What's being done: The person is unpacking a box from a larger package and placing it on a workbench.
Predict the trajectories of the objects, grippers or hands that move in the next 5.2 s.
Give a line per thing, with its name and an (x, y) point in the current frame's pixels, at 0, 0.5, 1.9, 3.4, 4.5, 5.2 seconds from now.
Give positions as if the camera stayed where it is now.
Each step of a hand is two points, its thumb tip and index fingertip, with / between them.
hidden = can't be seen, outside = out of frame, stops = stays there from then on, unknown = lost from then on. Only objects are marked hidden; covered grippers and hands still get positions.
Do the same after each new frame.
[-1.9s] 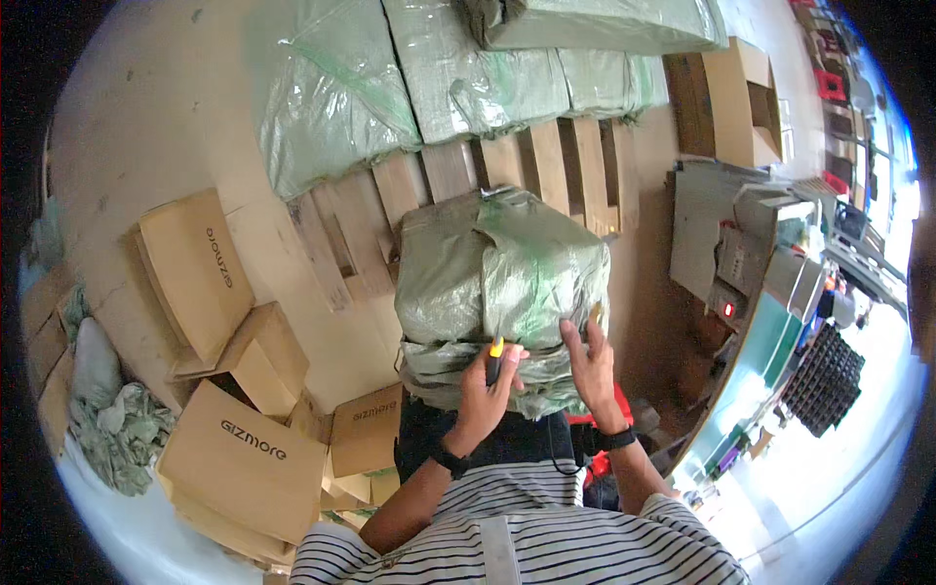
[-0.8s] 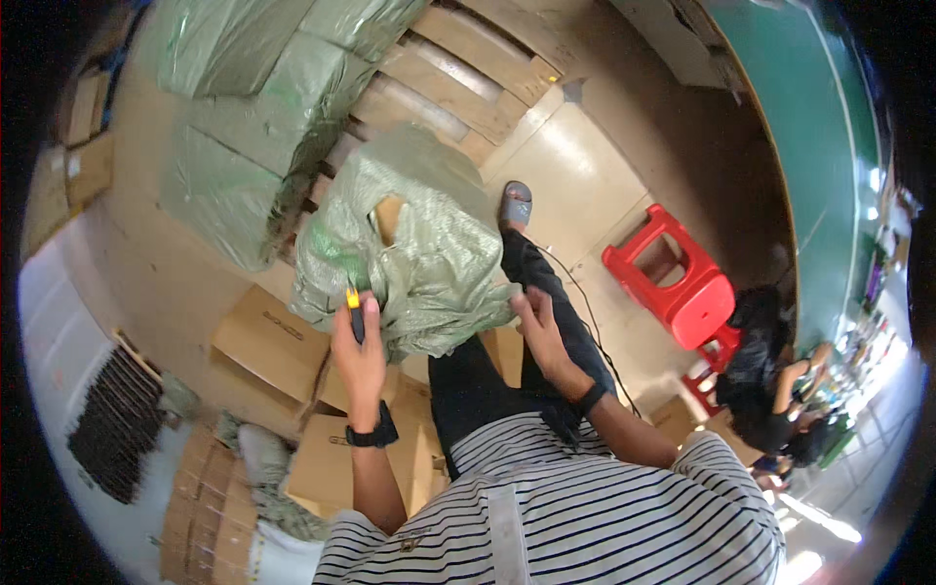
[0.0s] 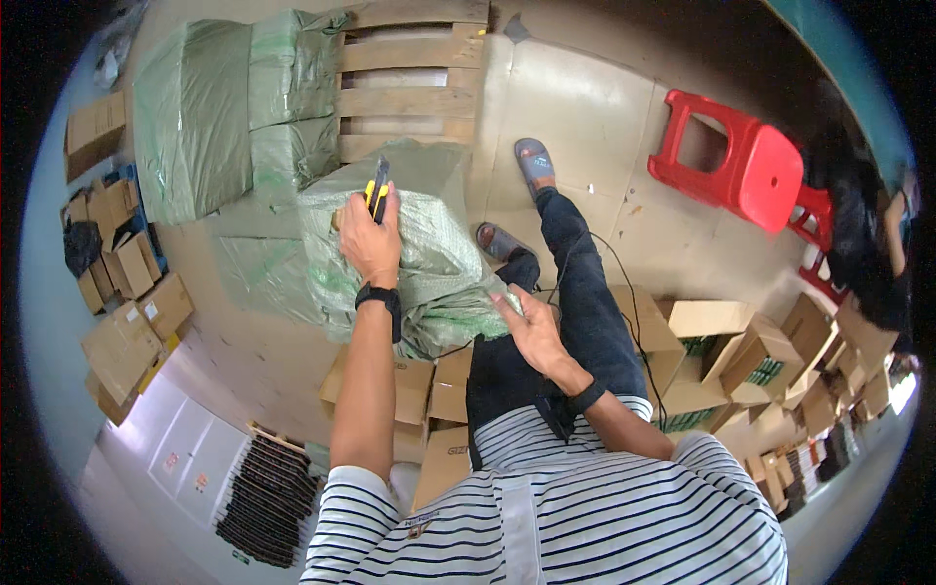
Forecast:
yellow and black utility knife: (379, 192) (366, 189) (409, 174) (345, 256) (531, 311) (504, 310)
box wrapped in green woven sack: (402, 249) (402, 255) (417, 233) (396, 270) (379, 283) (377, 287)
left hand: (393, 188)/(368, 206) (379, 191)/(357, 201) (419, 182)/(398, 180) (362, 253)/(368, 251) (507, 342)/(457, 330) (484, 332)/(480, 338)
right hand: (496, 301)/(497, 293) (491, 304)/(489, 299) (490, 285)/(458, 303) (540, 400)/(525, 418) (529, 317)/(541, 311) (508, 319)/(524, 304)

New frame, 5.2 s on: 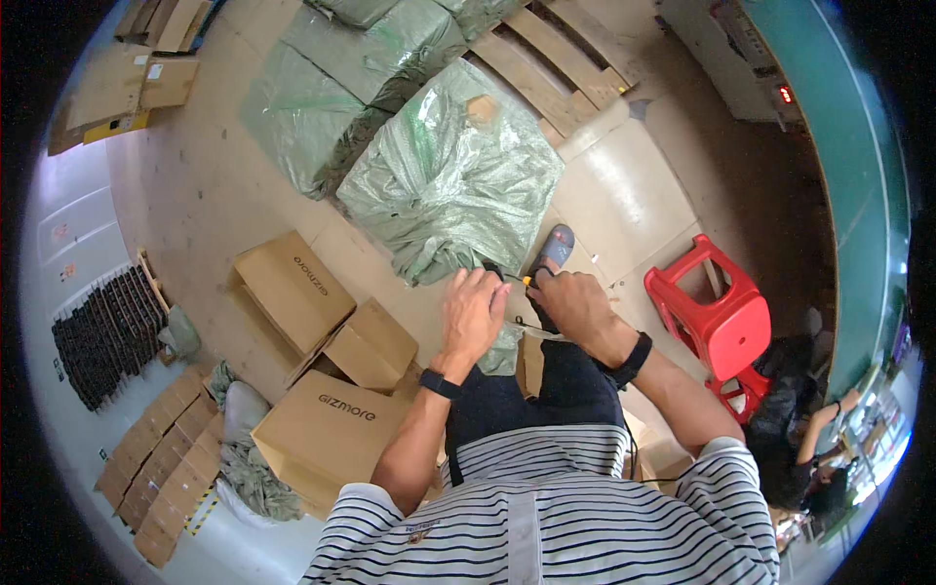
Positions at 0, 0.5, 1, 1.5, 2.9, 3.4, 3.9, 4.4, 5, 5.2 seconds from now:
yellow and black utility knife: (529, 282) (556, 272) (531, 270) (525, 277) (537, 297) (498, 217) (511, 182) (531, 213) (509, 206) (497, 202)
box wrapped in green woven sack: (450, 178) (456, 174) (447, 175) (444, 175) (440, 175) (440, 178) (416, 179) (412, 166) (431, 161) (433, 160)
left hand: (506, 287)/(495, 291) (506, 292)/(499, 292) (506, 291)/(499, 294) (508, 288)/(500, 292) (502, 297)/(491, 304) (361, 316)/(380, 316) (420, 301)/(408, 311) (434, 241)/(420, 224) (463, 220)/(440, 213) (459, 215)/(442, 213)
right hand: (530, 292)/(548, 289) (553, 277)/(570, 278) (530, 286)/(549, 265) (544, 285)/(553, 291) (541, 308)/(559, 301) (485, 241)/(485, 192) (482, 209)/(498, 201) (498, 220)/(512, 218) (508, 219)/(520, 206) (496, 212)/(518, 201)

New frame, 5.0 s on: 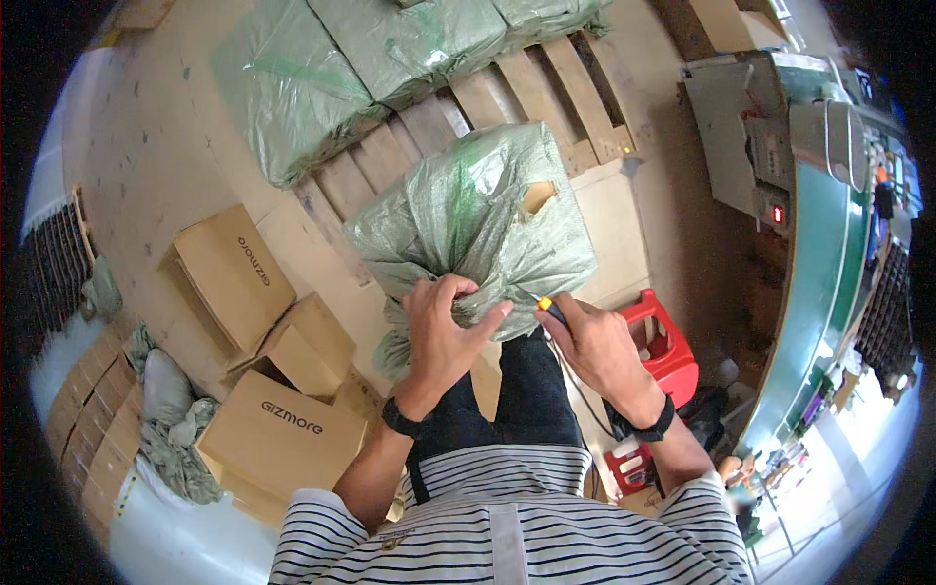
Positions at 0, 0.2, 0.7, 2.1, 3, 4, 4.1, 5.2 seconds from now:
yellow and black utility knife: (550, 307) (537, 297) (534, 296) (540, 318) (538, 337) (534, 201) (534, 198) (613, 160)
left hand: (496, 305)/(473, 291) (494, 300)/(474, 292) (490, 303)/(476, 302) (485, 304)/(472, 304) (511, 323)/(498, 303) (483, 336)/(479, 325) (480, 334)/(475, 324) (437, 329)/(424, 318)
right hand: (548, 321)/(559, 308) (536, 310)/(557, 301) (532, 310)/(552, 303) (534, 327)/(555, 327) (523, 353)/(523, 327) (511, 200)/(522, 187) (511, 198)/(522, 187) (587, 150)/(600, 156)

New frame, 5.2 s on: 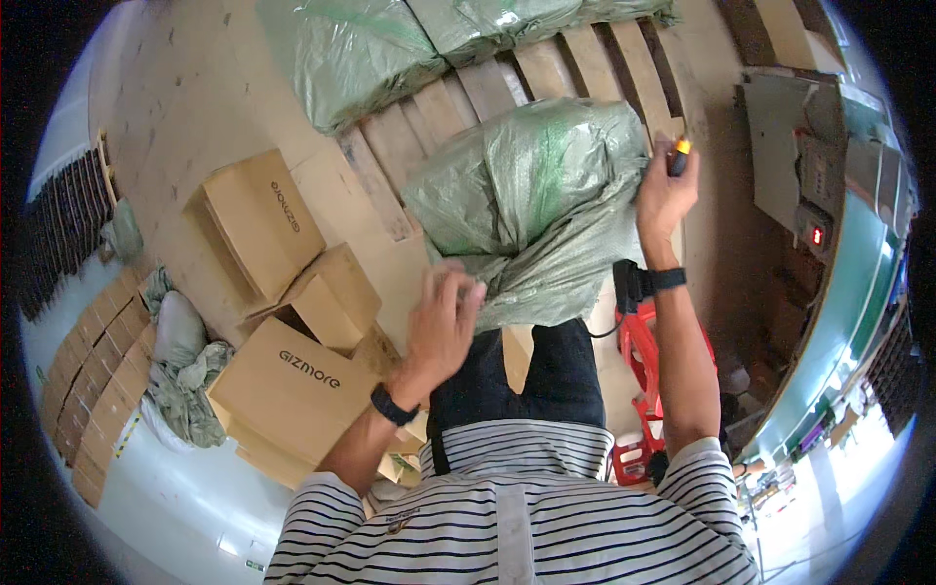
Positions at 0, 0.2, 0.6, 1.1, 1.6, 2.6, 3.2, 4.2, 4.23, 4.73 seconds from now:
yellow and black utility knife: (680, 154) (703, 184) (523, 265) (665, 304) (518, 182) (569, 384) (590, 335) (524, 228) (523, 223) (681, 285)
box wrapped in green woven sack: (529, 209) (531, 208) (526, 206) (525, 210) (518, 216) (527, 227) (526, 214) (510, 202) (509, 199) (513, 214)
left hand: (488, 299)/(475, 286) (495, 269)/(489, 252) (469, 290)/(446, 285) (461, 295)/(458, 285) (513, 344)/(528, 317) (481, 380)/(463, 370) (509, 252)/(487, 241) (418, 232)/(423, 243) (406, 232)/(418, 244) (350, 257)/(360, 247)
right hand: (657, 139)/(668, 148) (668, 167)/(673, 171) (524, 285)/(525, 256) (617, 313)/(617, 294) (531, 204)/(529, 165) (597, 370)/(579, 350) (585, 355)/(590, 328) (501, 245)/(512, 224) (499, 237)/(511, 222) (647, 273)/(650, 286)

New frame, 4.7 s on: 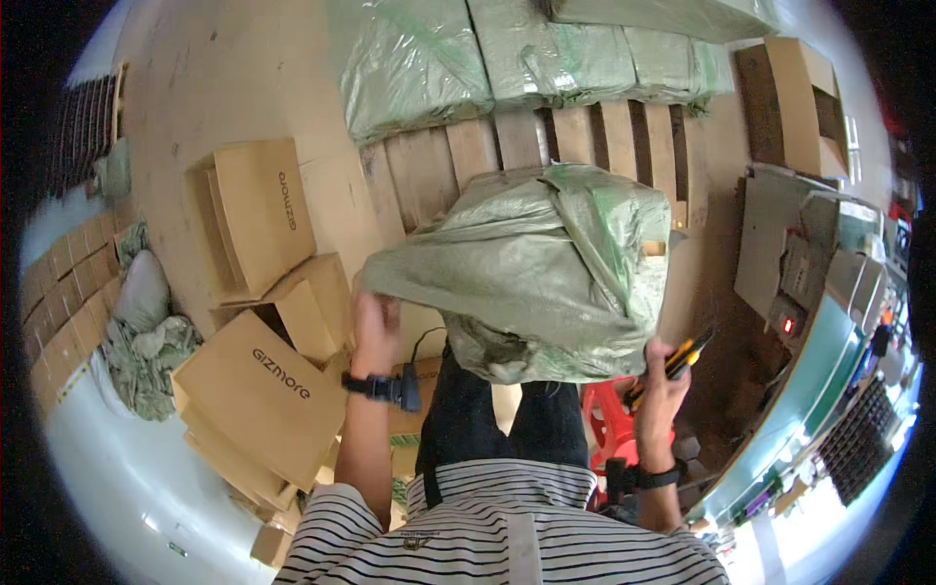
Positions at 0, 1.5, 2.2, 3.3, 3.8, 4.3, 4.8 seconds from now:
yellow and black utility knife: (677, 360) (635, 241) (479, 109) (520, 176) (520, 161) (521, 159) (514, 178)
box wrapped in green woven sack: (544, 273) (550, 251) (522, 223) (539, 255) (543, 249) (542, 253) (536, 263)
left hand: (370, 276)/(381, 268) (560, 315)/(541, 277) (475, 111)/(508, 113) (520, 181)/(519, 176) (521, 161)/(516, 160) (516, 154)/(510, 157) (513, 183)/(504, 184)
right hand: (651, 346)/(649, 357) (609, 235)/(615, 245) (476, 140)/(494, 105) (562, 160)/(574, 165) (555, 147)/(569, 151) (553, 154)/(565, 153) (566, 156)/(568, 161)

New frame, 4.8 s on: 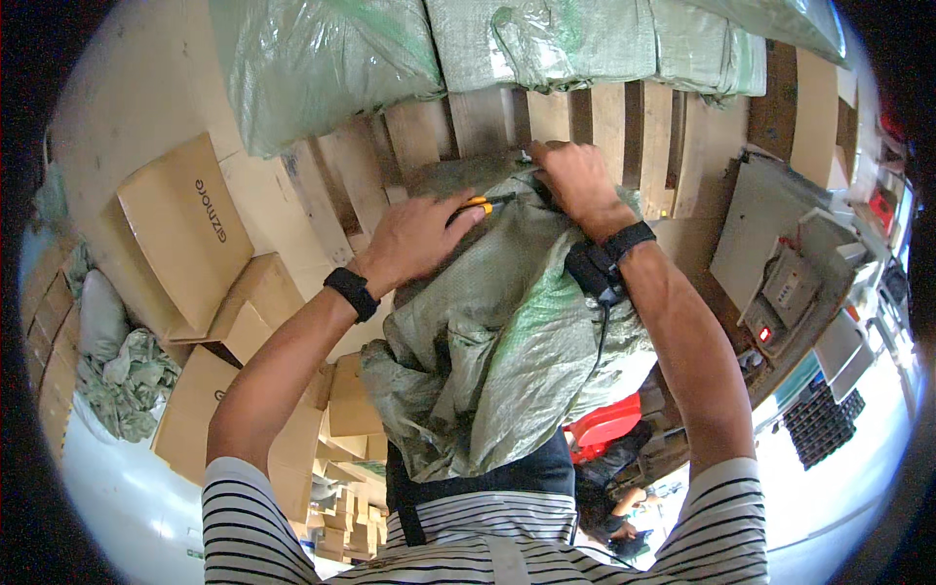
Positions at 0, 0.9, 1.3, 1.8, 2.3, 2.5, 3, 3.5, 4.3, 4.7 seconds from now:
yellow and black utility knife: (477, 205) (445, 153) (489, 194) (497, 159) (516, 163) (520, 152) (522, 156) (515, 153) (496, 173) (503, 175)
box wrapped in green woven sack: (505, 314) (510, 305) (525, 298) (526, 311) (516, 306) (518, 306) (518, 303) (518, 307) (514, 328) (524, 323)
left hand: (475, 221)/(463, 209) (468, 171)/(441, 188) (504, 209)/(474, 202) (516, 166)/(489, 159) (518, 163)/(489, 153) (523, 154)/(487, 152) (525, 159)/(486, 153) (524, 156)/(483, 162) (500, 196)/(483, 181) (501, 197)/(489, 182)
right hand: (549, 166)/(550, 170) (581, 126)/(596, 121) (632, 133)/(643, 139) (627, 129)/(641, 132) (613, 129)/(626, 128) (615, 125)/(631, 127) (609, 126)/(622, 123) (627, 125)/(639, 122) (571, 158)/(567, 147) (557, 167)/(570, 164)

